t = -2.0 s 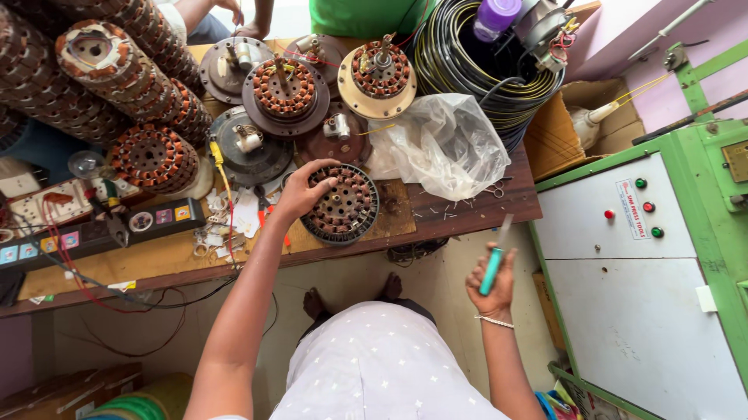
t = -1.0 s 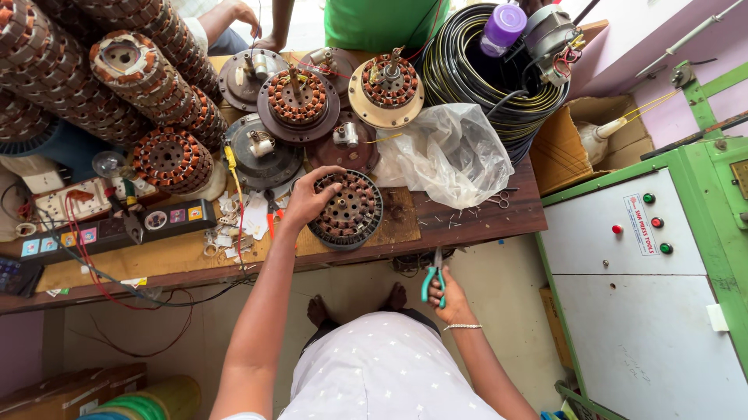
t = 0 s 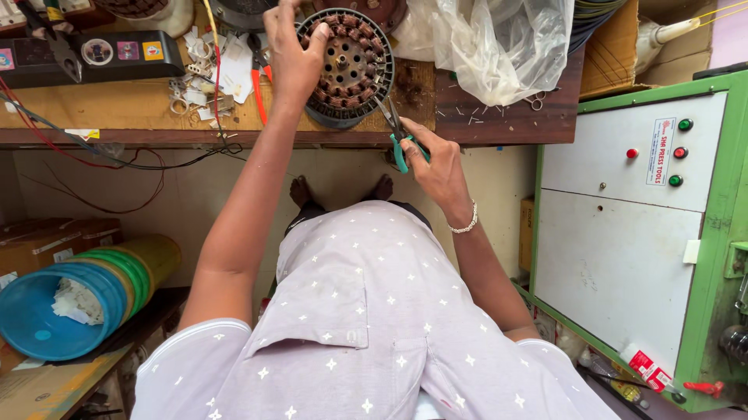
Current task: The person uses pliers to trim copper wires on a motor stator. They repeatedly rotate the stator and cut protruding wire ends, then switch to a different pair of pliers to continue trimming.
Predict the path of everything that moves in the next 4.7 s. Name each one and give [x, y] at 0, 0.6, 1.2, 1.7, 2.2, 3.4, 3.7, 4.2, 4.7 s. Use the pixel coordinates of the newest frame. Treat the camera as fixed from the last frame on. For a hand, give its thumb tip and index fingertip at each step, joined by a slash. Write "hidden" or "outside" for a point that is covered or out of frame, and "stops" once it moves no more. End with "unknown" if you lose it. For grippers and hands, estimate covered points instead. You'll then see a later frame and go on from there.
teal-handled long-nose pliers: [399, 135] [380, 126] [377, 131] [382, 128] [429, 160] [414, 121] [395, 125] [392, 120] [392, 135]
left hand: [321, 28]/outside [341, 39]/[331, 7] [343, 37]/[328, 13] [343, 39]/[326, 16] [343, 41]/[334, 16] [347, 34]/[327, 18] stops
right hand: [404, 142]/[400, 117] [380, 132]/[384, 104] [371, 155]/[365, 140] [380, 145]/[380, 127] [422, 166]/[429, 161] [422, 136]/[420, 111] [394, 131]/[399, 101] [394, 146]/[395, 110] [400, 159]/[384, 113]

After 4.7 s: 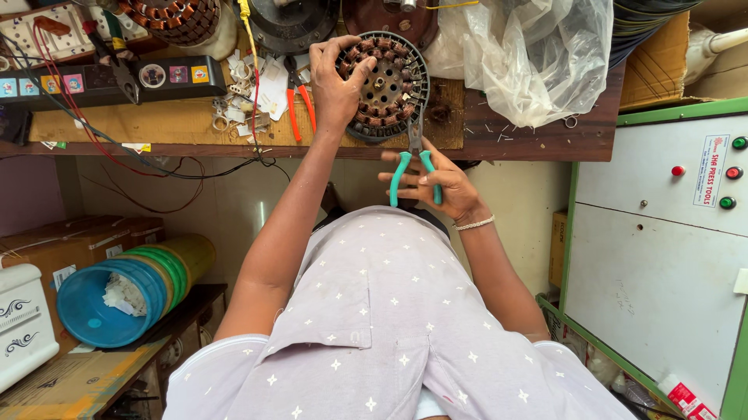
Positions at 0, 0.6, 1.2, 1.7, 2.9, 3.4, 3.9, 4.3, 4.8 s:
teal-handled long-nose pliers: [415, 155] [420, 145] [414, 148] [447, 154] [426, 128] [427, 140] [417, 157] [418, 143] [421, 147]
left hand: [374, 59]/[357, 43] [370, 63]/[353, 46] [370, 63]/[352, 46] [374, 63]/[354, 39] [384, 62]/[367, 35] [389, 64]/[378, 36] [387, 63]/[372, 38] stops
right hand: [422, 179]/[408, 133] [413, 163]/[415, 152] [400, 158]/[401, 159] [438, 159]/[432, 162] [438, 141]/[436, 127] [432, 154]/[435, 135] [428, 158]/[408, 170] [414, 156]/[422, 135] [411, 148]/[417, 148]

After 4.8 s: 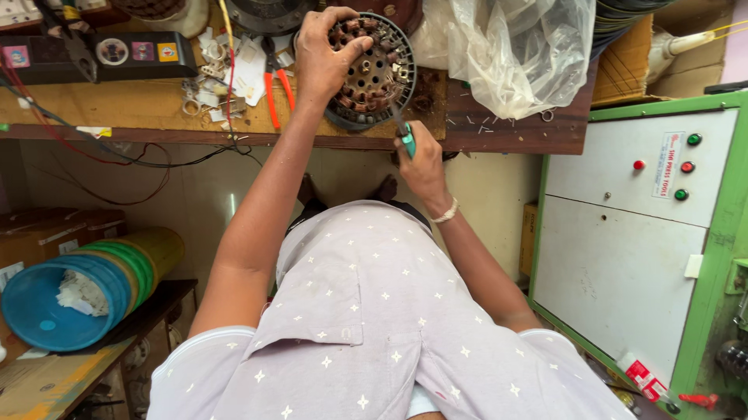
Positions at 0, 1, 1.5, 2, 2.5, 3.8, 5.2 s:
teal-handled long-nose pliers: [404, 133] [420, 147] [421, 135] [426, 133] [426, 133] [404, 127] [406, 135]
left hand: [365, 40]/[350, 18] [349, 39]/[337, 23] [364, 44]/[343, 24] stops
right hand: [394, 134]/[400, 134] [430, 158]/[433, 136] [424, 139]/[426, 116] [429, 142]/[431, 119] [429, 143]/[430, 120] [409, 136]/[413, 116] [399, 154]/[393, 132]

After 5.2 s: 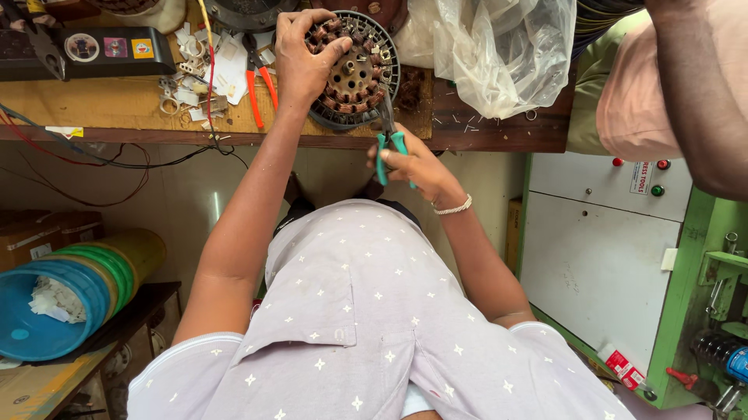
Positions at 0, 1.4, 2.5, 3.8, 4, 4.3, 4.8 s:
teal-handled long-nose pliers: [390, 134] [433, 119] [393, 130] [385, 133] [387, 138] [384, 139] [390, 149]
left hand: [346, 42]/[328, 20] [330, 36]/[314, 16] [341, 44]/[330, 15] [338, 47]/[322, 20] [335, 48]/[320, 22] [337, 46]/[320, 19] [339, 39]/[313, 15]
right hand: [384, 154]/[378, 132] [440, 117]/[446, 102] [394, 140]/[397, 116] [384, 144]/[388, 118] [381, 152]/[382, 120] [386, 141]/[362, 134] [372, 162]/[368, 153]

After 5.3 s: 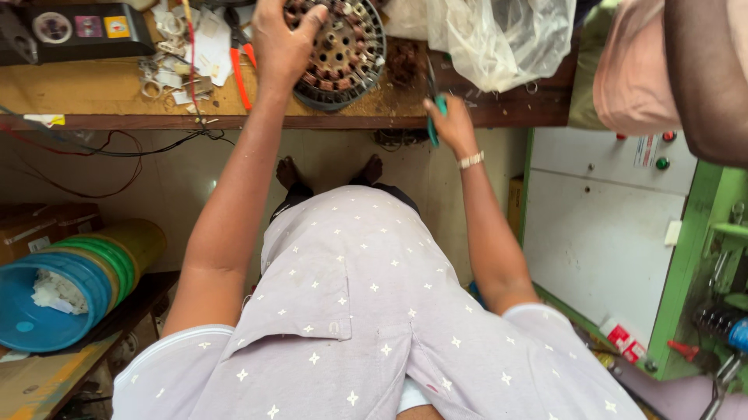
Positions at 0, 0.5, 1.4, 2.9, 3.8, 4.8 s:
round motor stator with copper windings: [333, 45] [329, 31] [330, 33] [325, 32] [327, 32] [330, 28]
teal-handled long-nose pliers: [435, 103] [434, 90] [379, 101] [372, 105] [428, 122] [436, 99]
left hand: [319, 14]/[294, 1] [307, 4]/outside [327, 2]/outside outside outside [308, 6]/outside
right hand: [425, 105]/[436, 114] [443, 94]/[446, 81] [388, 111]/[388, 86] [377, 135]/[362, 109] [419, 125]/[428, 126] [440, 109]/[446, 88]

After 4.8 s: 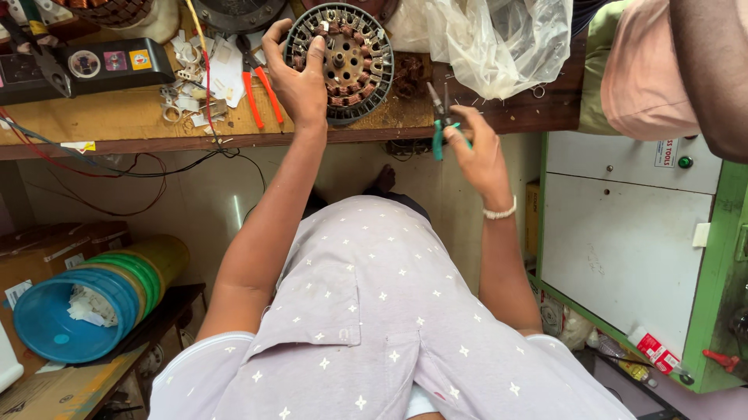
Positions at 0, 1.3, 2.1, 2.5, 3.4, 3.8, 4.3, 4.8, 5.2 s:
teal-handled long-nose pliers: [443, 120] [405, 128] [390, 122] [379, 127] [391, 133] [385, 125] [383, 134] [426, 131] [437, 115]
left hand: [318, 41]/[288, 26] [333, 43]/[312, 19] [331, 39]/[312, 8] [331, 45]/[312, 17] [333, 47]/[314, 20] [332, 45]/[314, 20] [332, 43]/[312, 18] [332, 48]/[313, 25] [318, 37]/[299, 22]
right hand: [447, 130]/[452, 109] [406, 139]/[405, 112] [391, 129]/[393, 103] [385, 159]/[386, 107] [397, 133]/[375, 140] [380, 135]/[387, 104] [373, 144]/[364, 148] [416, 139]/[409, 145] [431, 118]/[446, 124]

